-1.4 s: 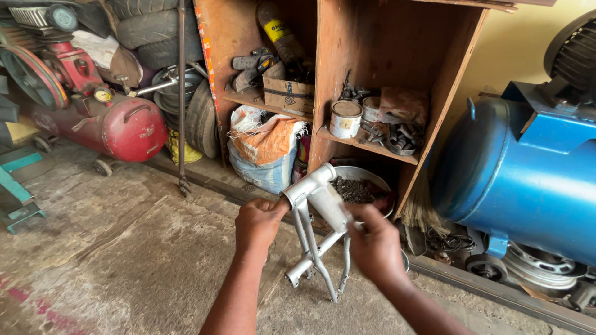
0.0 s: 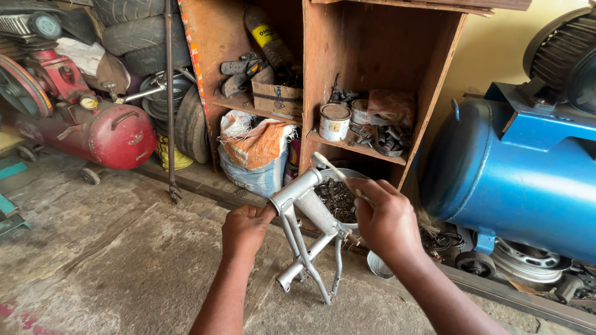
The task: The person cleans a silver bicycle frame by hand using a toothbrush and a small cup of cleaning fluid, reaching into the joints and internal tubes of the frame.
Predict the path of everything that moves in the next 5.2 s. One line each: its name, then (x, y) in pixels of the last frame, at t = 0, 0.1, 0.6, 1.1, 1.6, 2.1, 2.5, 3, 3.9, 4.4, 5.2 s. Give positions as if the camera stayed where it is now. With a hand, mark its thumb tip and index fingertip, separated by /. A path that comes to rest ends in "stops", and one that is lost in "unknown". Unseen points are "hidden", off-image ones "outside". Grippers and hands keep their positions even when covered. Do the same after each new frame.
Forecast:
silver bicycle frame: (315, 210) (317, 211) (317, 209) (317, 209) (317, 209) (321, 212) (326, 212) (328, 213) (325, 215) stops
white toothbrush: (345, 180) (337, 184) (339, 207) (340, 218) (321, 234) (279, 263) (281, 251) (311, 248) (327, 250) (321, 240) (320, 269)
left hand: (275, 206)/(266, 221) (276, 206)/(267, 220) (278, 205)/(266, 220) (279, 202)/(268, 217) (279, 202)/(270, 216) stops
right hand: (359, 197)/(349, 181) (356, 201)/(346, 188) (345, 231)/(348, 217) (343, 241)/(345, 230) (315, 263)/(316, 250) (267, 271)/(275, 257) (265, 266)/(277, 250) (303, 284)/(317, 255) (333, 276)/(333, 248) (325, 272)/(329, 245) (330, 295)/(328, 270)

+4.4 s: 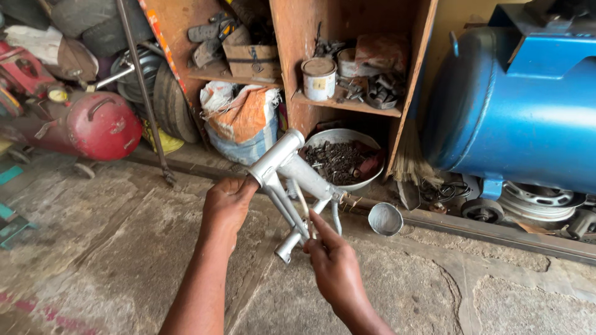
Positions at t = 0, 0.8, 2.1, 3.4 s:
white toothbrush: (305, 210) (313, 239) (310, 253) (394, 231)
right hand: (312, 244)/(315, 214) (325, 263)/(321, 238) (311, 286)/(319, 256) (409, 230)/(405, 235)

